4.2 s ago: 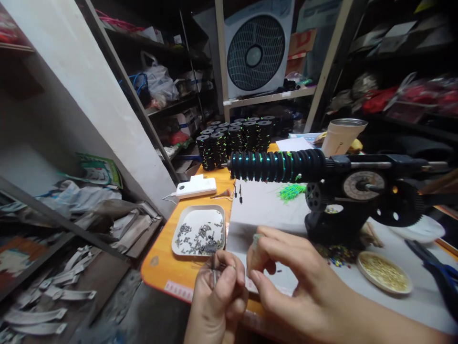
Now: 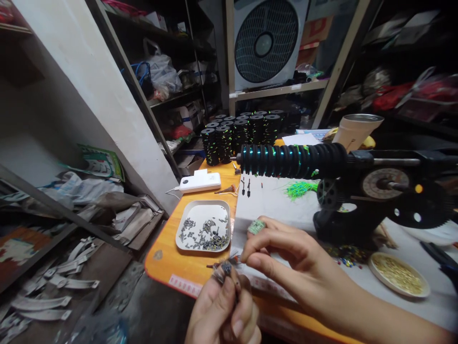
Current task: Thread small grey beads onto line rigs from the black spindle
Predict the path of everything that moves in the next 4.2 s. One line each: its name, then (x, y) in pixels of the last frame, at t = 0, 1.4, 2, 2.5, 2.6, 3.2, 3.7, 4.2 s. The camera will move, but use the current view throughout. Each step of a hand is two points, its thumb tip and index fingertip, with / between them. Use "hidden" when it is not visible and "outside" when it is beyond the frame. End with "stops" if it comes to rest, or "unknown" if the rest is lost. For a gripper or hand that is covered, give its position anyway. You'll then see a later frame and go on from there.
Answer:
bundle of grey beads on wire loops: (225, 269) (155, 272) (185, 270) (207, 268) (213, 274) (203, 263) (197, 280) (225, 321)
bundle of orange beads on wire loops: (233, 259) (233, 259) (231, 259) (230, 254) (235, 258) (228, 257) (226, 265) (240, 265)
left hand: (231, 275)/(245, 291) (187, 262)/(190, 285) (229, 263)/(232, 252) (235, 256)/(230, 259) (241, 259)/(237, 267) (241, 261)/(240, 267) (235, 262)/(234, 278) (242, 267)/(246, 277)
right hand: (248, 251)/(247, 267) (264, 256)/(264, 265) (253, 253)/(253, 261) (249, 270)/(241, 276) (250, 265)/(241, 269) (254, 256)/(255, 269) (252, 269)/(248, 277) (252, 264)/(246, 272)

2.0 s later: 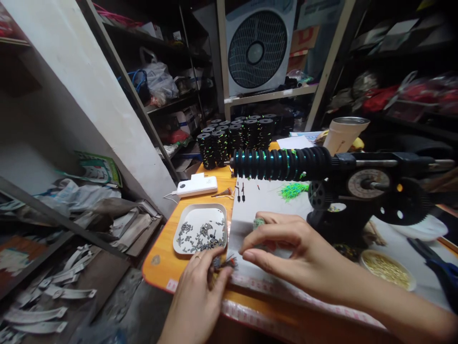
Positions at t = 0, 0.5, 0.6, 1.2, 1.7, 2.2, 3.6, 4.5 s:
bundle of grey beads on wire loops: (181, 273) (203, 271) (209, 276) (199, 266) (193, 282) (219, 321) (194, 276) (211, 255)
bundle of orange beads on wire loops: (227, 261) (224, 256) (228, 259) (222, 258) (219, 266) (232, 265) (216, 269) hidden
left hand: (225, 265)/(228, 254) (230, 258)/(226, 261) (235, 260)/(232, 268) (235, 262)/(235, 268) (228, 263)/(229, 279) (236, 268)/(240, 278) (232, 264)/(230, 281) (220, 251)/(231, 259)
right hand: (246, 254)/(246, 262) (241, 270)/(234, 276) (243, 266)/(234, 269) (247, 256)/(247, 269) (245, 269)/(240, 277) (244, 264)/(239, 272) (245, 270)/(239, 280) (244, 256)/(240, 263)

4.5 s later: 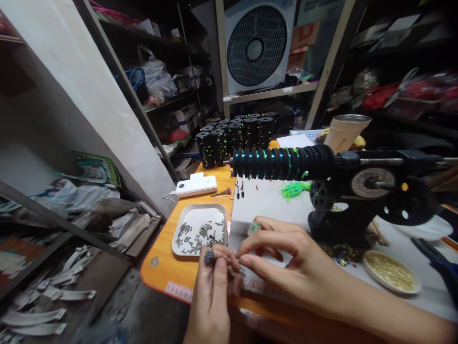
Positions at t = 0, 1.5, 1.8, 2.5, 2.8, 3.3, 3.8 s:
bundle of grey beads on wire loops: (210, 258) (216, 262) (218, 266) (212, 264) (209, 261) (233, 271) (233, 275)
left hand: (219, 254)/(231, 262) (227, 270)/(225, 273) (226, 273)/(230, 274) (219, 268)/(214, 274) (217, 265)/(214, 268) (244, 273)/(242, 285) (247, 273)/(244, 289)
right hand: (244, 259)/(240, 267) (245, 248)/(244, 260) (244, 252)/(245, 267) (253, 268)/(248, 280) (256, 254)/(265, 265) (242, 268)/(239, 276) (244, 268)/(245, 281)

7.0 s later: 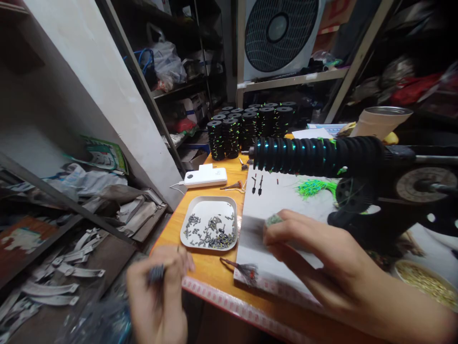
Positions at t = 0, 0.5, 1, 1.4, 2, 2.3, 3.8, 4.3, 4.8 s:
bundle of grey beads on wire loops: (156, 274) (205, 217) (215, 231) (223, 249) (223, 261) (226, 262) (238, 289) (213, 279) (193, 272)
left hand: (177, 266)/(168, 268) (210, 222)/(216, 227) (231, 246)/(224, 248) (241, 268)/(235, 267) (255, 284)/(245, 279) (257, 286)/(247, 281) (271, 292)/(264, 297) unknown
right hand: (275, 251)/(273, 256) (274, 254)/(274, 267) (274, 269)/(276, 281) (285, 285)/(304, 311) (287, 298)/(309, 320) (286, 295)/(306, 318) (295, 314)/(273, 310) (272, 217)/(246, 206) (261, 289)/(262, 304)

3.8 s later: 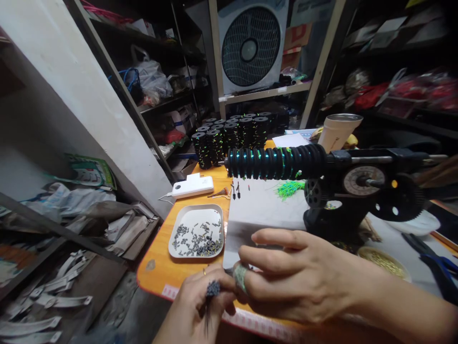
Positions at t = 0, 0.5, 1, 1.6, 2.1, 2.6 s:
bundle of grey beads on wire loops: (213, 289) (193, 284) (175, 279) (208, 272) (203, 268) (193, 267)
right hand: (255, 302)/(243, 304) (243, 220)/(220, 212) (234, 286)/(235, 300) (232, 265)/(230, 279) (234, 274)/(228, 287) (238, 276)/(229, 290)

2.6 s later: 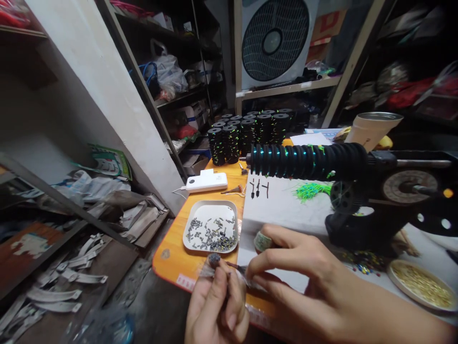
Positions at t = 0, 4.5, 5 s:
bundle of grey beads on wire loops: (214, 260) hidden (249, 253)
right hand: (262, 274)/(254, 287) (272, 199)/(270, 206) unknown

